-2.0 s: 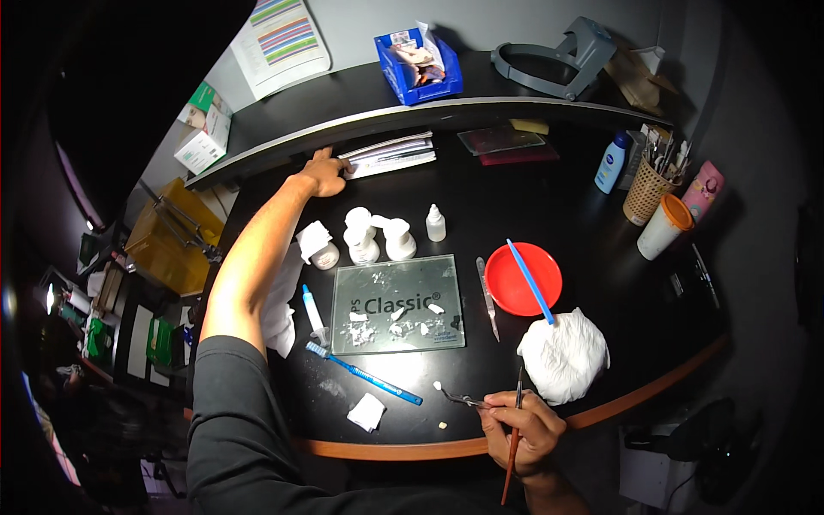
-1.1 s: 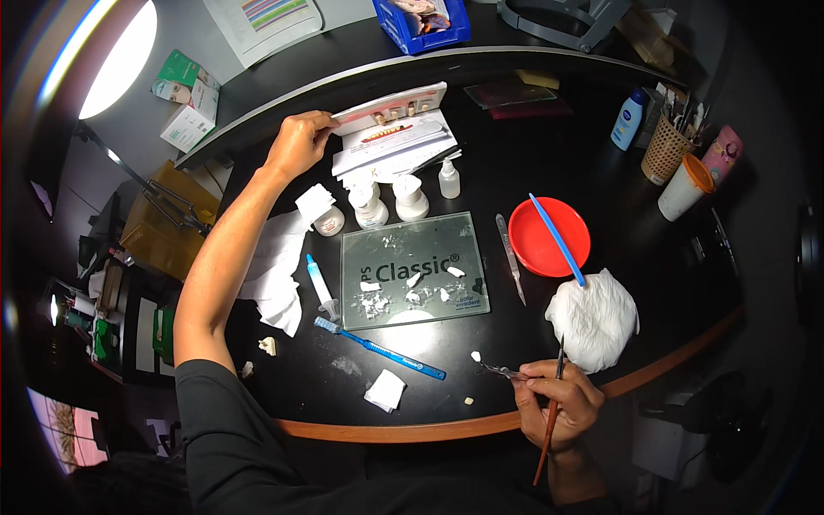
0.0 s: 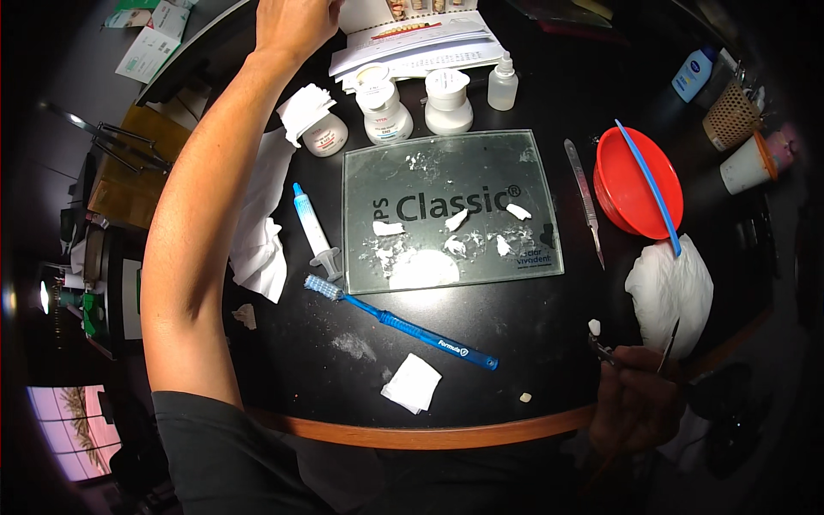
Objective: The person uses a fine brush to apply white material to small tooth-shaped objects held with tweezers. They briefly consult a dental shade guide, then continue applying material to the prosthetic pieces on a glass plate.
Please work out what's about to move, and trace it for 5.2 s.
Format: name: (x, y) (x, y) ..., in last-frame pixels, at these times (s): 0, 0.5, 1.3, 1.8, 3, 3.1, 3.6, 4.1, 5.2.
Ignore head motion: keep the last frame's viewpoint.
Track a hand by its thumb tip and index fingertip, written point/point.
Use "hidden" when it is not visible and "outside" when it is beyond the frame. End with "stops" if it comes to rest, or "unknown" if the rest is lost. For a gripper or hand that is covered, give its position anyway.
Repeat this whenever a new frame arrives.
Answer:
fine brush with orange-brown handle: (654, 386) (636, 406) stops
metal tweezers: (608, 355) (591, 361) (595, 357) (592, 355) (592, 356) (592, 356) (593, 358) (594, 356) (591, 331)
small white tooth crown: (594, 327) (566, 337) (571, 332) (565, 328) (564, 329) (564, 330) (567, 331) (568, 330) (555, 290)
dental shade guide strip with a row of teeth: (403, 30) (403, 30) (403, 30) (403, 30) (408, 30) (410, 28) (410, 29) (413, 20) (459, 63)
left hand: outside outside (351, 2)/(337, 14) (371, 37)/(375, 27) (377, 43)/(380, 37) (377, 45)/(380, 37) (381, 48)/(384, 37) (383, 31)/(390, 38) (392, 75)/(406, 77)

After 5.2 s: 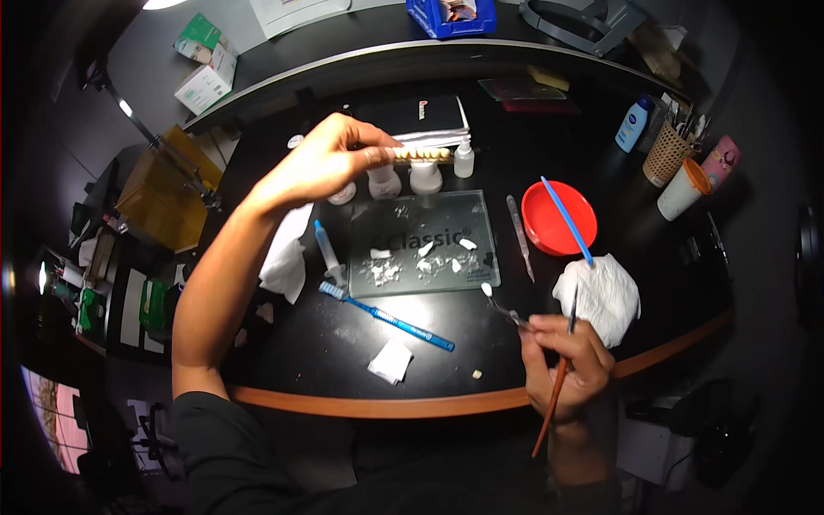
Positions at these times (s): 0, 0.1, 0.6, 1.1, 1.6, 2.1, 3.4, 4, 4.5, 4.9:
fine brush with orange-brown handle: (560, 376) (539, 362) (516, 360) (522, 364) (523, 363) (526, 363) (538, 360) stops
metal tweezers: (516, 318) (488, 304) (463, 304) (469, 312) (473, 310) (478, 309) (492, 311) (485, 317) (484, 321) (489, 314)
small white tooth crown: (487, 290) (448, 268) (421, 271) (436, 288) (442, 286) (446, 283) (461, 286) (445, 293) (441, 301) (448, 287)
dental shade guide strip with a row of teeth: (421, 154) (426, 203) (418, 250) (428, 262) (424, 260) (427, 260) (409, 101) (437, 116) (412, 100) hidden
left hand: (387, 154)/(396, 155) (393, 210)/(405, 203) (384, 262)/(399, 247) (390, 272)/(406, 254) (386, 271)/(405, 255) (385, 269)/(403, 254) (388, 106)/(400, 116) (411, 121)/(420, 128) (390, 110)/(392, 101) (381, 113)/(374, 104)
right hand: (525, 333)/(541, 333) (501, 319)/(515, 319) (475, 318)/(487, 319) (479, 322)/(494, 325) (483, 321)/(497, 325) (486, 318)/(499, 325) (498, 323)/(514, 325) (495, 325)/(511, 331) (495, 329)/(513, 335) (502, 325)/(517, 328)

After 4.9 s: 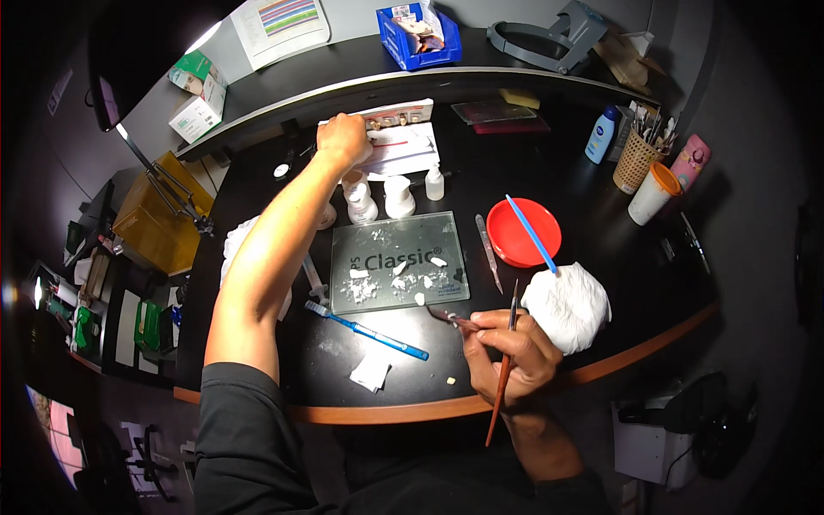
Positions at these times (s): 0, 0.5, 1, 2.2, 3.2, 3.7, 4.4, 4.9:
fine brush with orange-brown handle: (505, 367) (515, 360) (441, 325) (431, 328) (553, 311) (622, 271) (499, 292) (495, 304)
metal tweezers: (458, 322) (465, 307) (360, 273) (362, 301) (315, 299) (322, 287) (317, 276) (325, 288)
small white tooth crown: (420, 299) (442, 272) (327, 245) (349, 255) (301, 253) (332, 259) (336, 253) (351, 272)
black-covered notebook with papers: (391, 140) (381, 155) stops
left hand: (364, 143)/(357, 135) (368, 223)/(371, 219) (358, 285)/(372, 250) (341, 304)/(361, 277) (313, 281)/(325, 279) (327, 283)/(330, 284) (322, 272)/(324, 271) (334, 282)/(340, 271)
right hand: (471, 332)/(483, 333) (466, 321)/(485, 325) (386, 293)/(396, 293) (377, 329)/(385, 319) (515, 281)/(516, 271) (582, 255)/(584, 249) (460, 284)/(455, 276) (460, 287)/(459, 279)

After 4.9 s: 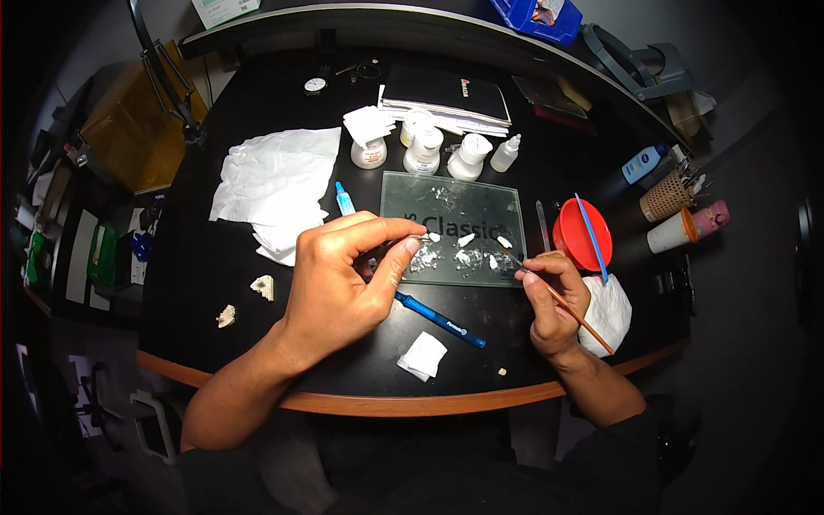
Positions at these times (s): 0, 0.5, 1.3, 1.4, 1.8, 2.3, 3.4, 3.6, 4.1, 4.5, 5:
fine brush with orange-brown handle: (561, 301) (511, 296) (493, 289) (493, 290) (496, 290) (502, 292) (508, 286) (540, 292) (538, 304) (536, 302) (534, 310)
metal tweezers: (393, 250) (355, 223) (371, 229) (373, 230) (370, 232) (371, 232) (379, 239) (397, 263) (419, 289) (420, 296) (419, 297)
small white tooth crown: (434, 237) (397, 178) (417, 192) (420, 194) (419, 196) (419, 198) (420, 207) (438, 236) (458, 267) (459, 275) (458, 277)
left hand: (408, 245)/(418, 233) (376, 207)/(383, 195) unknown
right hand: (528, 276)/(528, 266) (467, 278)/(473, 271) (447, 273)/(450, 267) (448, 274)/(450, 268) (450, 274)/(452, 268) (453, 273)/(457, 268) (465, 273)/(466, 264) (509, 274)/(509, 262) (504, 287)/(505, 272) (501, 287)/(506, 279) (496, 295)/(505, 289)

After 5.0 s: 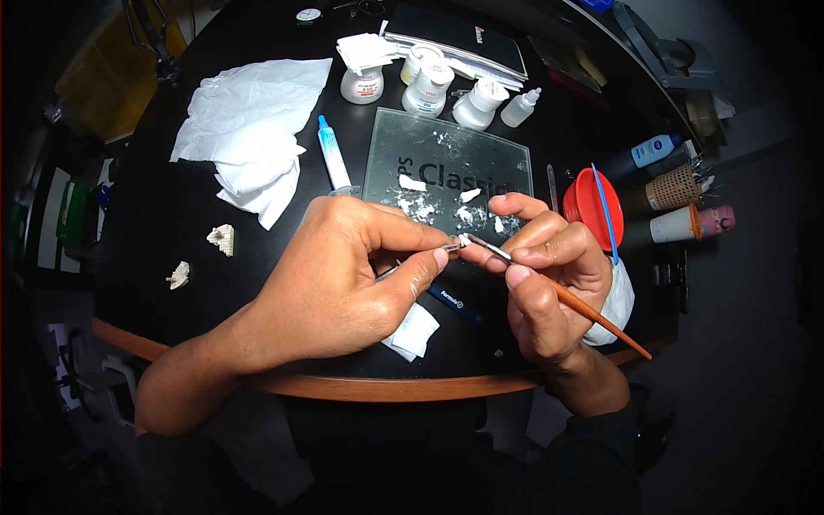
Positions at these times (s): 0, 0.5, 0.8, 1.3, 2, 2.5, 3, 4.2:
fine brush with orange-brown handle: (559, 292) (558, 295) (561, 306) (557, 320) stops
small white tooth crown: (463, 239) (462, 239) (464, 243) (466, 254) (470, 254) (472, 261) stops
right hand: (512, 268)/(525, 262) (508, 275)/(521, 267) (510, 282)/(525, 276) (510, 291)/(524, 289) (510, 291)/(522, 284) (522, 291)/(530, 283) (515, 291)/(529, 285) (514, 294)/(526, 288)

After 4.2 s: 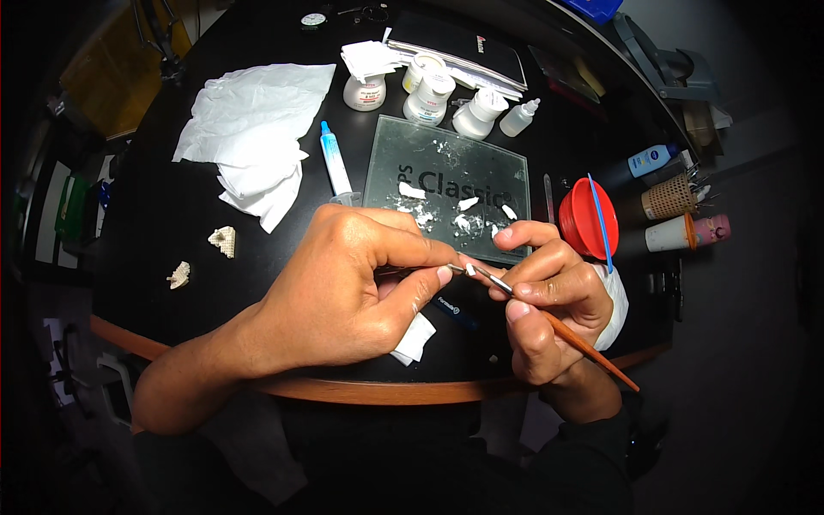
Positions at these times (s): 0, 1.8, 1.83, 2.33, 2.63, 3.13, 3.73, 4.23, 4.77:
left hand: (438, 281)/(458, 263) (438, 280)/(453, 267) (436, 280)/(452, 267) (435, 277)/(446, 269) (432, 278)/(443, 270) (435, 281)/(455, 266) stops

